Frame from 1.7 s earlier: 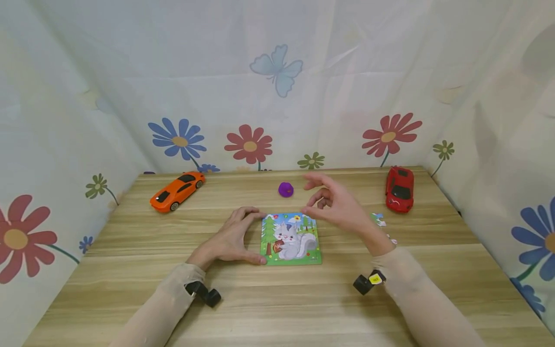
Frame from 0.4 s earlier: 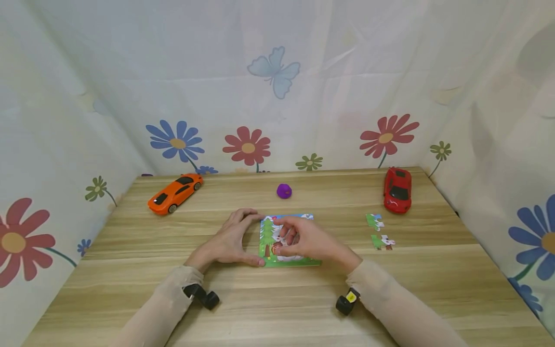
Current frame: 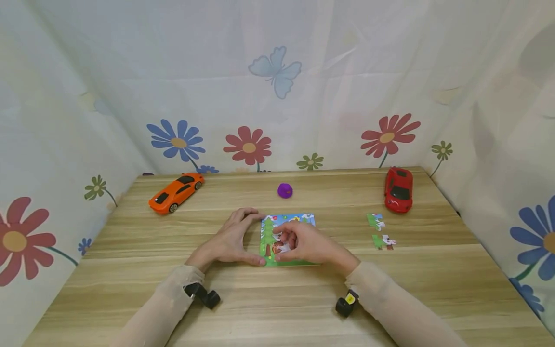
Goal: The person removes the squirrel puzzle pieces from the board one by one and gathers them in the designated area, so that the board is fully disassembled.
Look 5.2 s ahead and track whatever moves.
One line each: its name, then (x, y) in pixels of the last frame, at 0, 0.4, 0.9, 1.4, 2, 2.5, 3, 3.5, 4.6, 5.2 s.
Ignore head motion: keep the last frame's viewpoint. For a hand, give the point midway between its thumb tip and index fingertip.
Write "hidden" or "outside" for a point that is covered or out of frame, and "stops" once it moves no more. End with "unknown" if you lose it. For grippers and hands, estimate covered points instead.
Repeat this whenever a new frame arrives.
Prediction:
green puzzle piece with tree trunk and acorn: (273, 252) (273, 252) (273, 252) (273, 251) (273, 251) (274, 250) (275, 247) (300, 220) (382, 218) (393, 250)
right hand: (270, 244) (271, 249) (270, 250) (270, 250) (270, 250) (269, 249) (271, 244) (291, 219) (373, 217) (384, 247)

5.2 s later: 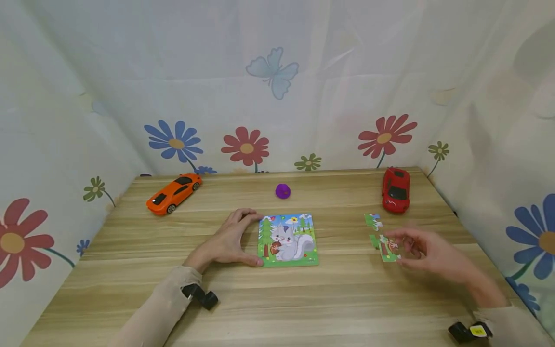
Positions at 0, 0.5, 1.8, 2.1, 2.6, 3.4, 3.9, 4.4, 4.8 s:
green puzzle piece with tree trunk and acorn: (389, 250) (390, 267) stops
right hand: (381, 247) (383, 262) (382, 261) (379, 246) (342, 204) (302, 193) (288, 195) (281, 204) (279, 214)

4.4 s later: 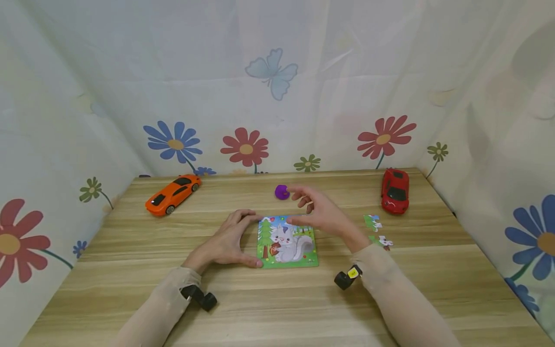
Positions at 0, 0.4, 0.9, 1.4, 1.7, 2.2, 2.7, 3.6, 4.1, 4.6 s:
blue sky puzzle piece: (284, 223) (284, 223) (284, 223) (285, 222) (284, 222) (284, 224) (284, 223) (283, 224) (285, 220) (315, 195)
right hand: (281, 204) (279, 215) (278, 222) (277, 225) (275, 226) (274, 229) (274, 228) (278, 224) (280, 218) (309, 197)

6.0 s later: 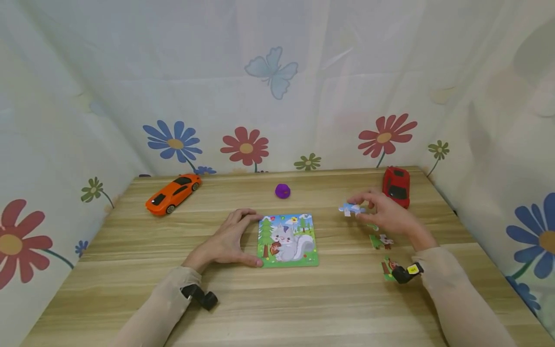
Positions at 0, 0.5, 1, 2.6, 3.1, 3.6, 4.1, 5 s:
blue sky puzzle piece: (351, 209) (350, 218) stops
right hand: (344, 210) (343, 217) (342, 219) (337, 201) (319, 191) (300, 195) (289, 204) (280, 219)

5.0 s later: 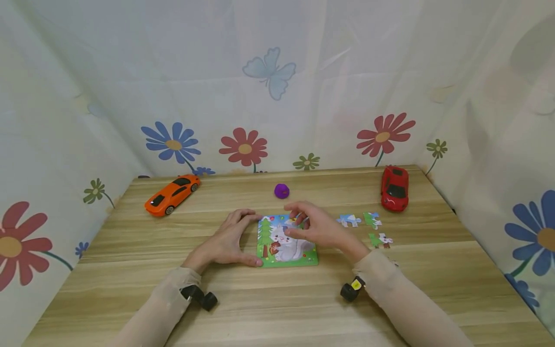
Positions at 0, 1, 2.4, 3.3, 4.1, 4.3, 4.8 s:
white squirrel face puzzle piece: (286, 239) (286, 238) (286, 238) (284, 233) (304, 207) (315, 202) (344, 200)
right hand: (279, 219) (279, 237) (280, 234) (281, 228) (300, 205) (310, 201) (339, 198)

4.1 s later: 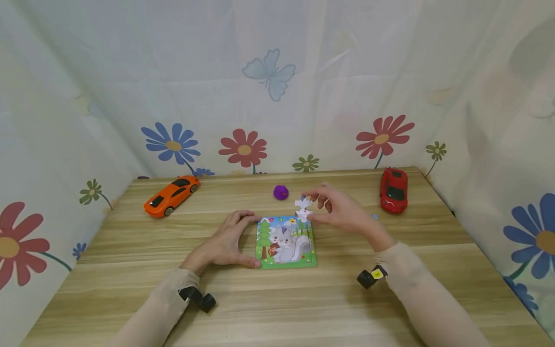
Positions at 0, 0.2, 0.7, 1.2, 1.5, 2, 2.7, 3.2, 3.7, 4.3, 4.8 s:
white squirrel face puzzle piece: (304, 208) (314, 204) (343, 202) (352, 214) (354, 229) (354, 243) (352, 245) stops
right hand: (299, 206) (310, 202) (338, 200) (347, 211) (349, 225) (348, 237) (345, 240) (344, 240) (345, 241) (344, 232) (323, 213)

